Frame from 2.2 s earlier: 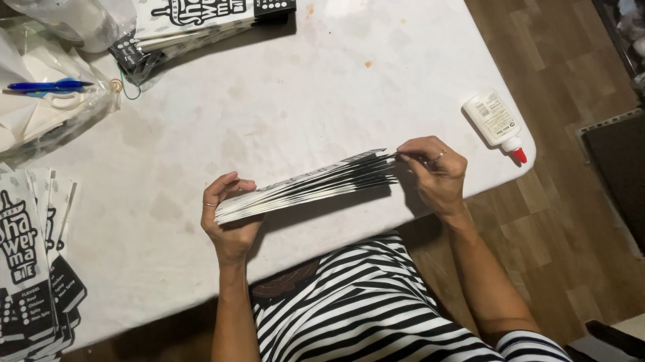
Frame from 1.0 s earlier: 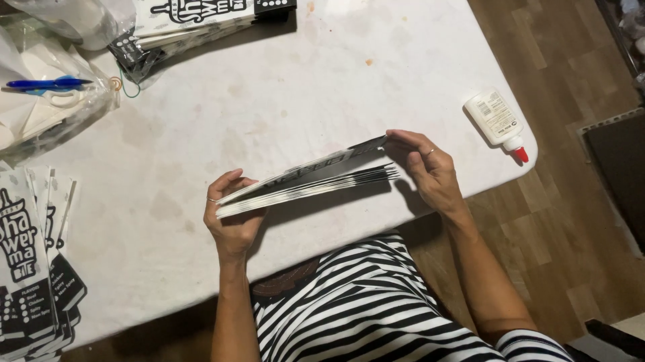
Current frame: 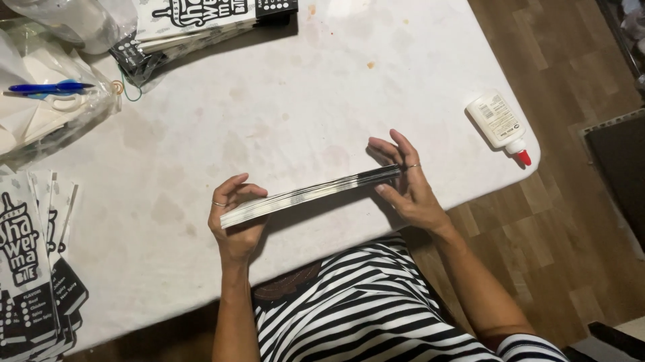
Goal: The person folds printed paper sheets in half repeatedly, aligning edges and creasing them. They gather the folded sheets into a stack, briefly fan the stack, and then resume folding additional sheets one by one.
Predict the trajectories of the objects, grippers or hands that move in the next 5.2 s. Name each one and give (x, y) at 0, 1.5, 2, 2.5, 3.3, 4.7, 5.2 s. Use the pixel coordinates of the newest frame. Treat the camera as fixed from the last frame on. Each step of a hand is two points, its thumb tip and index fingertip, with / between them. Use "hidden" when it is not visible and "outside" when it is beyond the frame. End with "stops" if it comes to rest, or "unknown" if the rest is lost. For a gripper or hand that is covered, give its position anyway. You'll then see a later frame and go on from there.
stack of printed paper sleeves: (310, 194) (239, 325) (294, 324) (319, 281) (289, 211) (180, 198) hidden
printed shawarma paper sleeve: hidden hidden hidden hidden hidden (225, 181) (305, 147)
left hand: (272, 206)/(244, 175) (358, 304)/(346, 316) (341, 310)/(335, 305) (353, 303)/(298, 237) (238, 246)/(214, 220) (217, 203)/(184, 185) (343, 234)/(332, 210)
right hand: (375, 188)/(394, 129) (357, 319)/(351, 270) (367, 324)/(338, 298) (400, 289)/(383, 225) (354, 181)/(355, 169) (253, 268)/(234, 246) (339, 232)/(331, 216)

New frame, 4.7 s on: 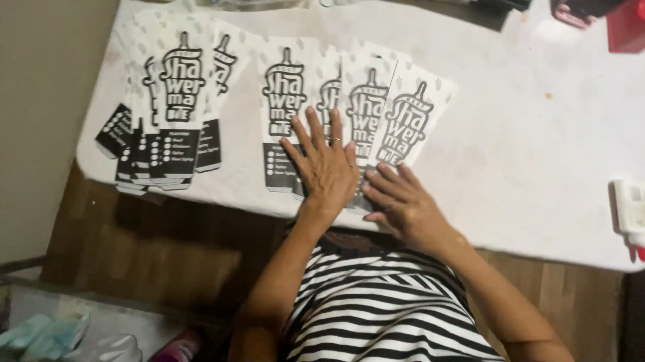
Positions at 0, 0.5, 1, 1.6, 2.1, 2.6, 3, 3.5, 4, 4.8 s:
printed shawarma paper sleeve: (403, 129) (487, 140) (484, 153) (479, 153) (530, 162) (563, 161) (563, 161) (563, 161) (569, 162) (598, 168)
printed shawarma paper sleeve: (365, 126) (365, 126) (365, 126) (365, 126) (371, 132) (467, 161) (464, 158) (462, 158) (470, 158) (549, 154)
left hand: (352, 144)/(334, 112) (453, 233)/(456, 208) (452, 239)/(452, 230) (446, 231)/(448, 228) (371, 202)/(389, 187) (450, 246)/(455, 229) (451, 240)/(449, 231) (452, 230)/(450, 222) (460, 229)/(474, 209) (533, 230)/(555, 206)
right hand: (361, 217)/(359, 189) (457, 230)/(460, 212) (469, 235)/(469, 233) (479, 230)/(479, 227) (513, 235)/(513, 224) (460, 242)/(464, 231) (468, 239)/(468, 235) (462, 231)/(470, 234) (522, 233)/(528, 224) (583, 233)/(590, 225)

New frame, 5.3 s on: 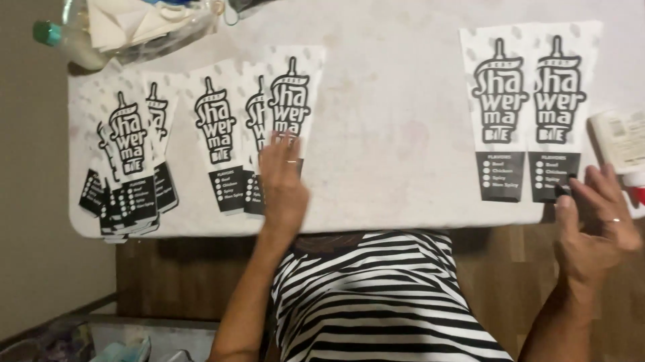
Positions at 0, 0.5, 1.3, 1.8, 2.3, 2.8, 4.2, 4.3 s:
printed shawarma paper sleeve: (499, 111) (499, 111) (499, 111) (499, 111) (499, 111) (516, 104) (510, 108) (510, 108)
printed shawarma paper sleeve: (288, 121) (407, 120) (416, 135) (417, 135) (420, 130) (468, 110) stops
printed shawarma paper sleeve: (256, 131) (367, 127) (359, 123) (359, 123) (359, 123) (359, 123) (388, 135) (387, 135)
left hand: (281, 176)/(299, 134) (411, 184)/(395, 152) (418, 229)/(416, 216) (419, 217)/(415, 213) (420, 213)/(427, 191) (455, 195)/(473, 170) (390, 225)/(386, 217) (390, 222)/(386, 216)
right hand: (570, 193)/(577, 179) (416, 213)/(412, 199) (426, 222)/(427, 218) (426, 215)/(435, 215) (473, 207)/(468, 202) (500, 190)/(507, 178) (397, 221)/(397, 216) (396, 219)/(398, 216)

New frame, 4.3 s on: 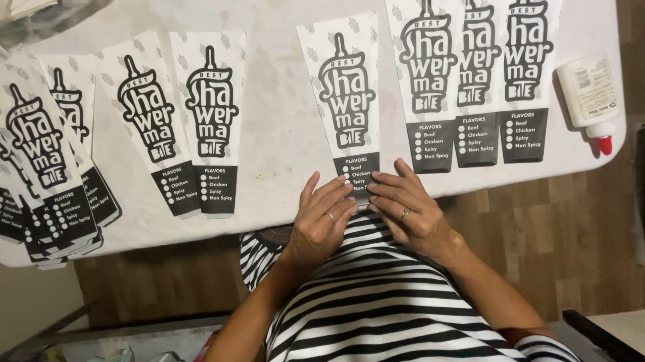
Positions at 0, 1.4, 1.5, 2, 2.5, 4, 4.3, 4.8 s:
printed shawarma paper sleeve: (348, 113) (380, 81) stops
printed shawarma paper sleeve: (213, 123) (213, 123) (213, 123) (301, 95) (331, 86) stops
printed shawarma paper sleeve: (153, 126) (153, 126) (153, 126) (153, 126) (153, 126) (153, 126) (157, 131) (287, 85)
left hand: (360, 207)/(356, 201) (376, 174)/(386, 157) (324, 165)/(335, 149) (321, 143)/(318, 117) (342, 165)/(335, 160) (323, 173)/(334, 162) (183, 193)/(180, 161) (309, 151)/(305, 122)
right hand: (367, 205)/(368, 201) (422, 173)/(425, 161) (404, 176)/(405, 161) (384, 177)/(383, 168) (382, 177)/(380, 166) (349, 177)/(351, 172) (352, 177)/(341, 169) (353, 178)/(337, 166)

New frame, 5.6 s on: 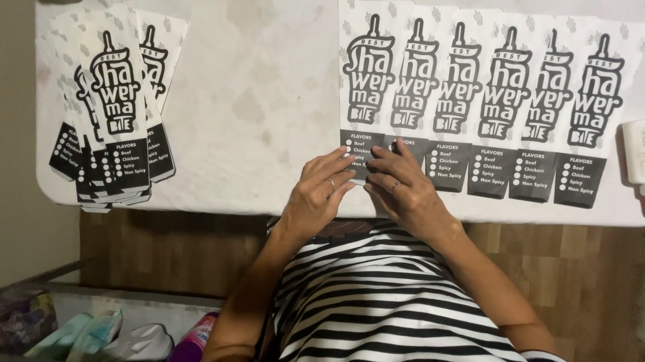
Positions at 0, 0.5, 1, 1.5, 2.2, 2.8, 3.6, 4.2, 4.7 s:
printed shawarma paper sleeve: hidden hidden hidden hidden (155, 94) (323, 87) (322, 89) (322, 90) (320, 84)
printed shawarma paper sleeve: hidden hidden hidden hidden hidden (231, 81) (231, 81) (231, 81) (270, 78)
left hand: (355, 183)/(355, 173) (355, 174)/(354, 172) (345, 174)/(358, 161) (347, 178)/(369, 163) (179, 142)/(156, 119) (333, 144)/(312, 117) (318, 180)/(316, 168) (306, 169)/(316, 163) (286, 159)/(284, 138)
right hand: (365, 183)/(367, 179) (362, 176)/(370, 176) (375, 175)/(374, 163) (397, 183)/(400, 168) (351, 182)/(348, 174) (353, 183)/(351, 172) (322, 181)/(324, 177) (327, 175)/(326, 170) (327, 174)/(317, 165)

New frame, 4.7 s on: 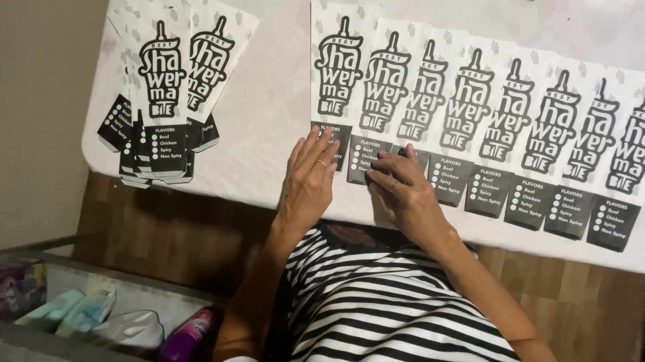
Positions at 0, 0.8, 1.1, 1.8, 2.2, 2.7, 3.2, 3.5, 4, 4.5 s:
printed shawarma paper sleeve: hidden hidden hidden hidden (237, 96) (288, 94) (296, 93) (271, 85) (272, 93) (284, 86)
printed shawarma paper sleeve: hidden hidden hidden (196, 82) (268, 77) (256, 81) (260, 83) (237, 77) (238, 75) (242, 81)
printed shawarma paper sleeve: (162, 90) (162, 90) (162, 90) (162, 90) (190, 95) (190, 97) (190, 97) (168, 85) (161, 81) (161, 81)
left hand: (335, 163)/(336, 143) (323, 180)/(322, 165) (323, 171)/(320, 163) (242, 134)/(232, 116) (286, 137)/(263, 108) (303, 144)/(306, 121) (302, 140)/(269, 93) (295, 151)/(254, 88) (249, 120)/(242, 83) (249, 147)/(270, 135)
right hand: (373, 183)/(366, 173) (327, 180)/(329, 175) (327, 176)/(331, 175) (331, 176)/(331, 168) (330, 176)/(329, 167) (331, 176)/(330, 167) (332, 178)/(330, 167) (332, 178)/(324, 165) (275, 185)/(265, 162) (287, 172)/(286, 157)

